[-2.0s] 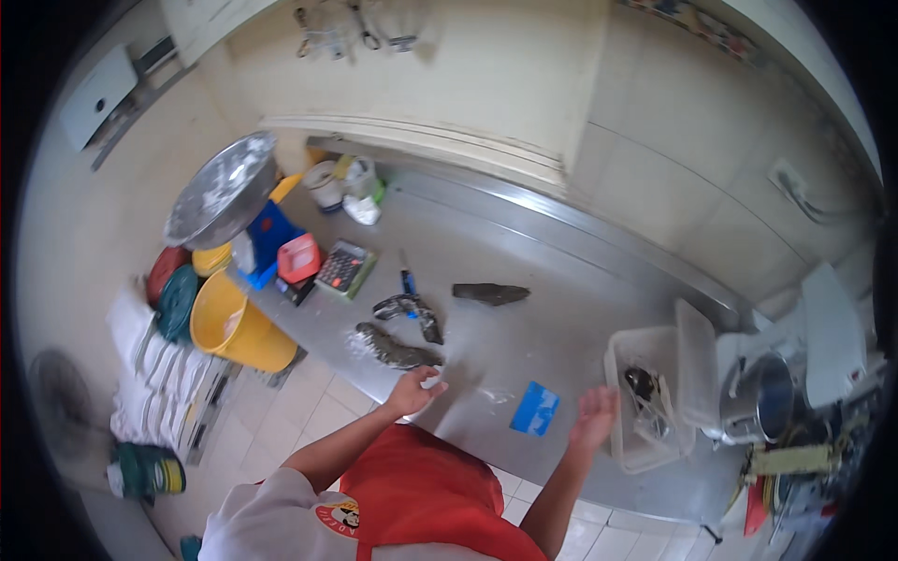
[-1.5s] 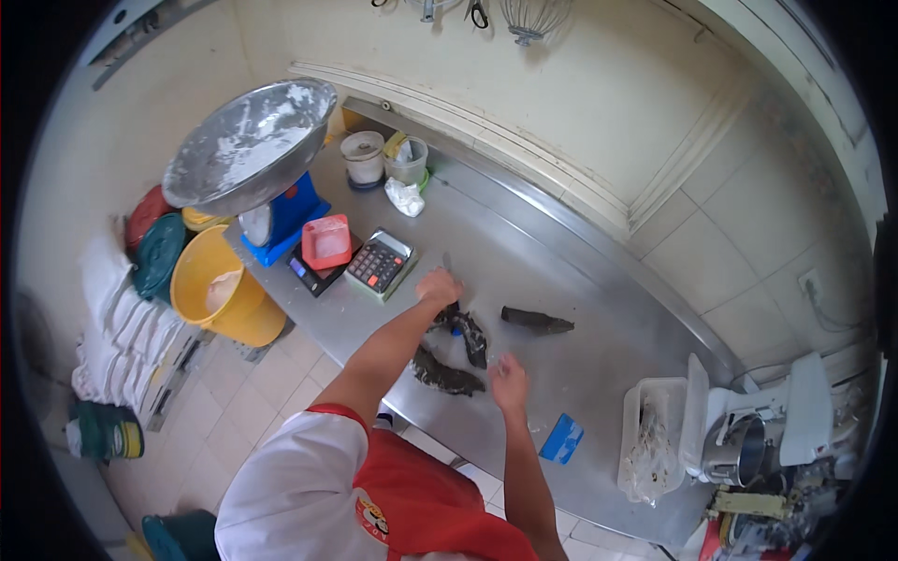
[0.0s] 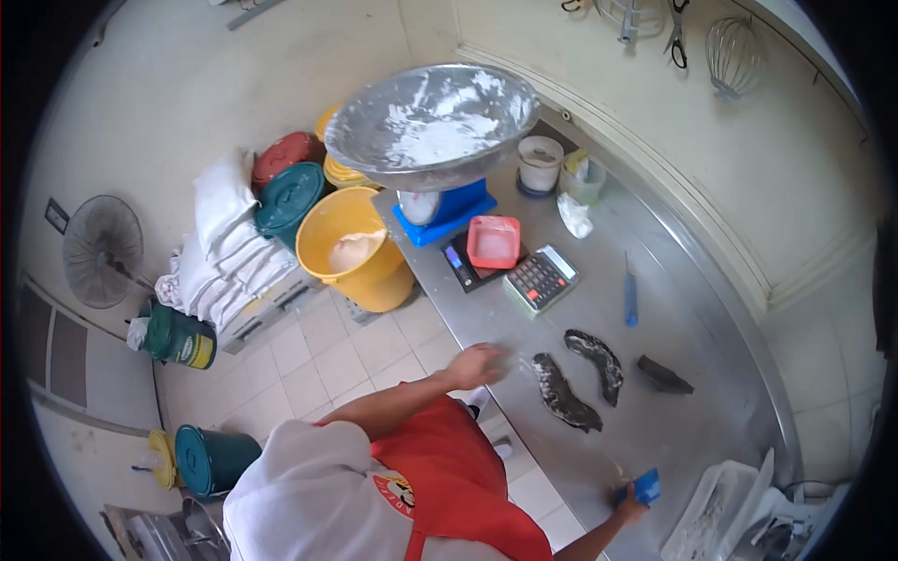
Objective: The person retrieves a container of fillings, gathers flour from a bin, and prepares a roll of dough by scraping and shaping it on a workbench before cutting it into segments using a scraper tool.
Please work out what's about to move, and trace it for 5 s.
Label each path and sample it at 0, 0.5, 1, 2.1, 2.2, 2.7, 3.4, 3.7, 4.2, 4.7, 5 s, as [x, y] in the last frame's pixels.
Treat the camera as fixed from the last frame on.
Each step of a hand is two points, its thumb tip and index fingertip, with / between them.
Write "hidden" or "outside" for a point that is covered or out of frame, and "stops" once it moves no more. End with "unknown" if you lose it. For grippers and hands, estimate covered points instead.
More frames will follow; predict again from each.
blue plastic dough scraper: [641, 489] [564, 402] [443, 309] [487, 316] stops
left hand: [497, 372]/[504, 353] [347, 281]/[336, 276] [352, 287]/[349, 286] [371, 292]/[374, 294] [362, 278]/[360, 280] [419, 288]/[414, 291] [551, 408]/[572, 388] [588, 394]/[594, 371] [552, 405]/[574, 374] [538, 416]/[554, 395] [552, 404]/[567, 383]
right hand: [631, 488]/[651, 504] [560, 407]/[572, 405] [436, 308]/[444, 309] [379, 338]/[395, 336] [379, 327]/[392, 328] [431, 311]/[425, 304] [559, 417]/[583, 398] [586, 389]/[597, 375] [555, 396]/[576, 381] [545, 420]/[576, 405] [556, 418]/[582, 411]

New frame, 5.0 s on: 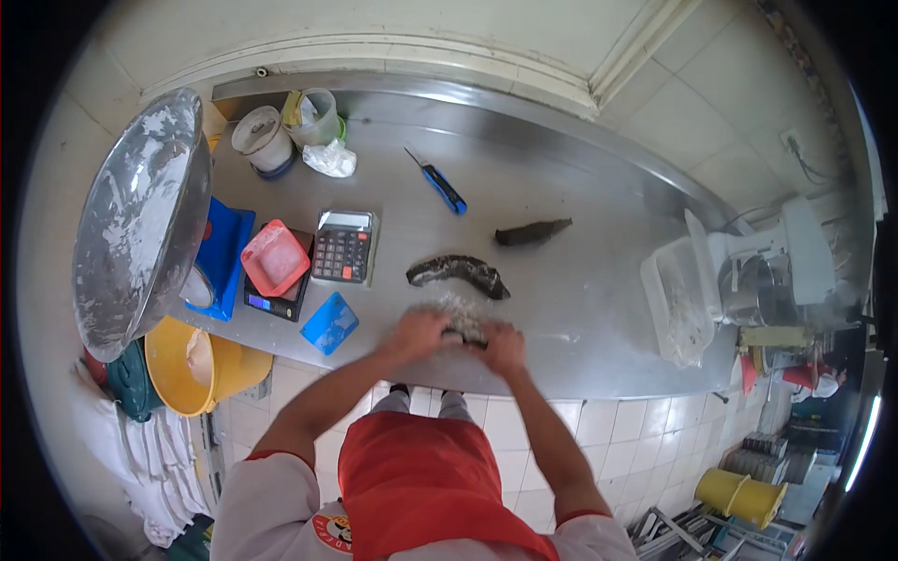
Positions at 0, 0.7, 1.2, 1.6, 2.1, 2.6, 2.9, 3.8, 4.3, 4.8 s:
dark floured dough roll: [463, 332] [424, 339] [426, 315] [426, 303] [448, 337] [467, 345] [468, 315] [450, 357] [459, 331] [457, 308]
left hand: [451, 343]/[447, 313] [411, 352]/[399, 318] [440, 331]/[429, 294] [417, 323]/[403, 287] [450, 361]/[449, 320] [464, 350]/[456, 319] [479, 302]/[463, 267] [448, 382]/[451, 355] [470, 339]/[475, 314] [481, 294]/[468, 257]
right hand: [466, 351]/[482, 323] [469, 350]/[461, 324] [443, 353]/[463, 326] [440, 313]/[455, 298] [467, 358]/[489, 330] [472, 359]/[487, 327] [482, 306]/[501, 276] [468, 379]/[472, 358] [473, 334]/[484, 307] [490, 297]/[512, 275]

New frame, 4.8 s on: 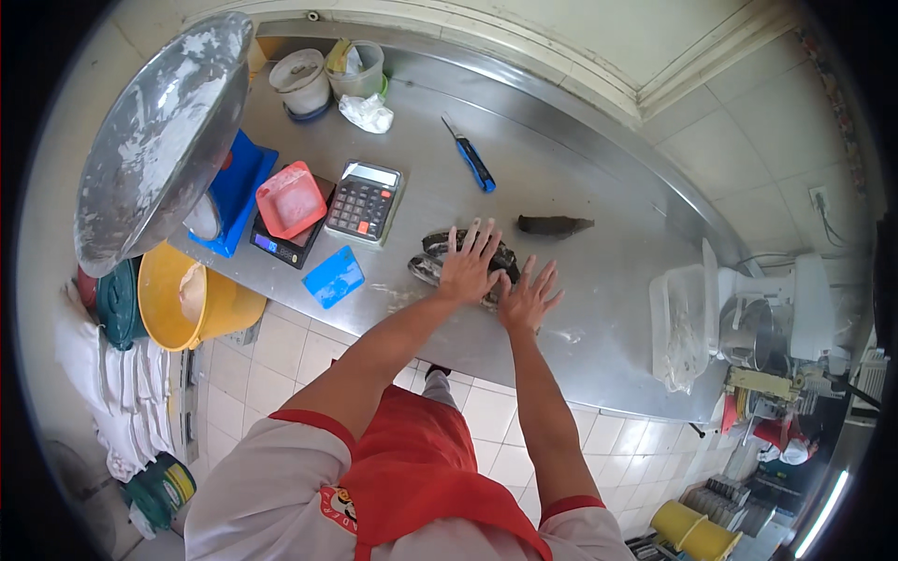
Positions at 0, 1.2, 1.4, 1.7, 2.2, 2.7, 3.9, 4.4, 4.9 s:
dark floured dough roll: [470, 286] [460, 327] [487, 291] [469, 323] [466, 322] [484, 287] [478, 321] [485, 330] [482, 315]
left hand: [497, 276]/[492, 237] [456, 316]/[443, 273] [484, 261]/[471, 217] [454, 332]/[456, 296] [492, 349]/[505, 325] [509, 289]/[509, 251] [454, 314]/[455, 283] [434, 321]/[436, 291] [455, 320]/[452, 281]
right hand: [504, 282]/[531, 265] [470, 343]/[491, 322] [506, 284]/[536, 267] [513, 335]/[532, 322] [524, 331]/[524, 324] [517, 292]/[544, 273] [503, 331]/[524, 313] [516, 353]/[530, 335] [497, 331]/[516, 306]

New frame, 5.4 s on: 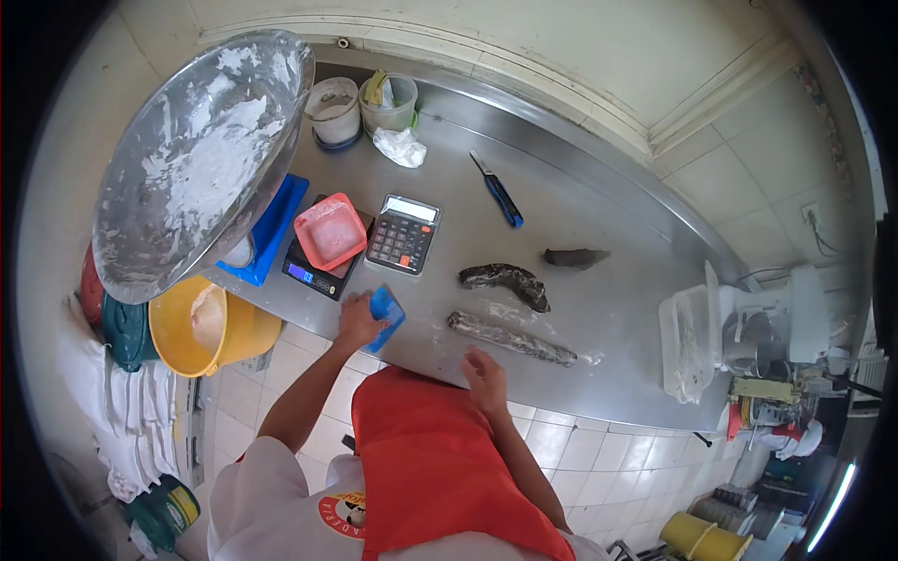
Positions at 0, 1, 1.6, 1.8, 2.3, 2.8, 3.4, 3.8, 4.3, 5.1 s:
blue plastic dough scraper: [383, 317] [479, 330] [499, 336] [497, 336] [517, 342] [506, 350] [529, 352] [548, 359] [542, 356] [558, 360]
dark floured dough roll: [512, 339] [514, 343] [516, 342] [516, 344] [516, 345] [513, 346] [515, 347] [530, 347] [533, 350] [546, 352]
left hand: [389, 323]/[374, 295] [471, 327]/[456, 319] [480, 330]/[469, 313] [483, 337]/[472, 322] [494, 347]/[483, 327] [500, 344]/[496, 324] [521, 351]/[511, 331] [527, 349]/[530, 327] [534, 357]/[530, 340] [547, 361]/[549, 346]
right hand: [467, 364]/[474, 350] [475, 346]/[489, 336] [493, 350]/[508, 345] [494, 353]/[505, 348] [513, 359]/[524, 352] [509, 361]/[521, 351] [527, 369]/[537, 362] [547, 374]/[557, 369] [542, 376]/[549, 370] [559, 383]/[566, 374]

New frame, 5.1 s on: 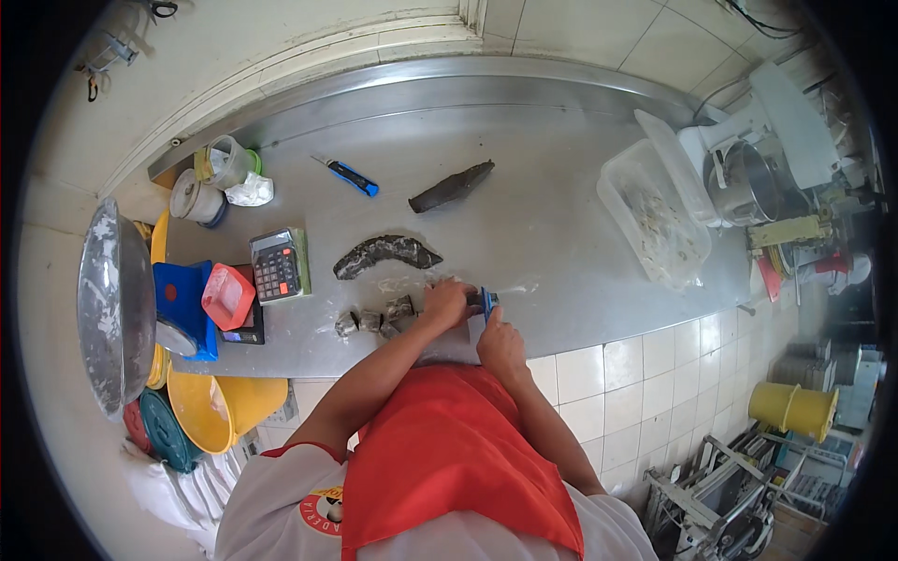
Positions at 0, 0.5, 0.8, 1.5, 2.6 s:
blue plastic dough scraper: [487, 304] [539, 301] [566, 294] stops
cut dark dough segment: [347, 324] [347, 324] [347, 324] [324, 320] [322, 320]
cut dark dough segment: [370, 321] [370, 321] [370, 321] [346, 318] hidden
cut dark dough segment: [390, 330] [390, 330] [390, 330] [390, 330] [391, 363]
cut dark dough segment: hidden [489, 301] [454, 305] [460, 297] [403, 337]
left hand: [474, 310]/[472, 293] [483, 313]/[491, 291] [444, 305]/[443, 291] [360, 335]/[351, 305] [381, 369]/[394, 349]
right hand: [491, 331]/[498, 318] [540, 310]/[549, 298] [535, 305]/[543, 280] [470, 309]/[467, 284] [422, 340]/[411, 320]

